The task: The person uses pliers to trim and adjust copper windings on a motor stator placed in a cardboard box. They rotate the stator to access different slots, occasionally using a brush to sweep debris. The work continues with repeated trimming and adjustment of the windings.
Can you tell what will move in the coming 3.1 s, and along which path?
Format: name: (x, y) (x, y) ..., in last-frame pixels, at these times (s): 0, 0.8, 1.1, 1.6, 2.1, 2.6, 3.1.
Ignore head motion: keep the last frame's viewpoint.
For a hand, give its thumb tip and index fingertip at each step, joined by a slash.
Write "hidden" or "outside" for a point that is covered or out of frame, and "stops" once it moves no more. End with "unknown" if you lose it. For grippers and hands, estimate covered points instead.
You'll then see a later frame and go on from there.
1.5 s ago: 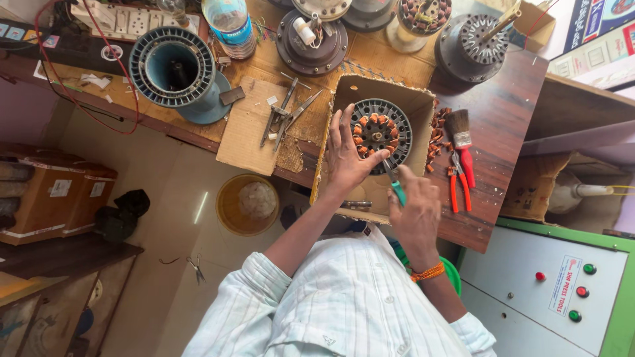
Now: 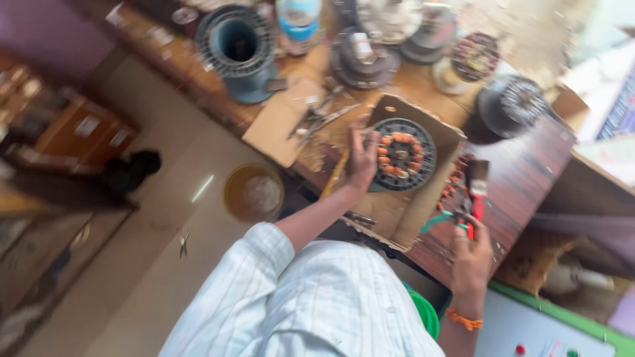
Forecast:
green-handled cutting pliers: (446, 218) (414, 197) (415, 197) (472, 219) (458, 215) (430, 219) (426, 230)
left hand: (376, 133)/(368, 117) (418, 180)/(388, 116) (413, 170)/(387, 116) (393, 144)/(379, 112) (331, 123)/(335, 123) (264, 238)/(262, 233) (244, 219)/(243, 215)
right hand: (458, 230)/(462, 219) (408, 205)/(416, 183) (410, 207)/(422, 189) (458, 219)/(443, 221) (476, 205)/(470, 206) (410, 202)/(414, 205) (362, 237)/(364, 237)

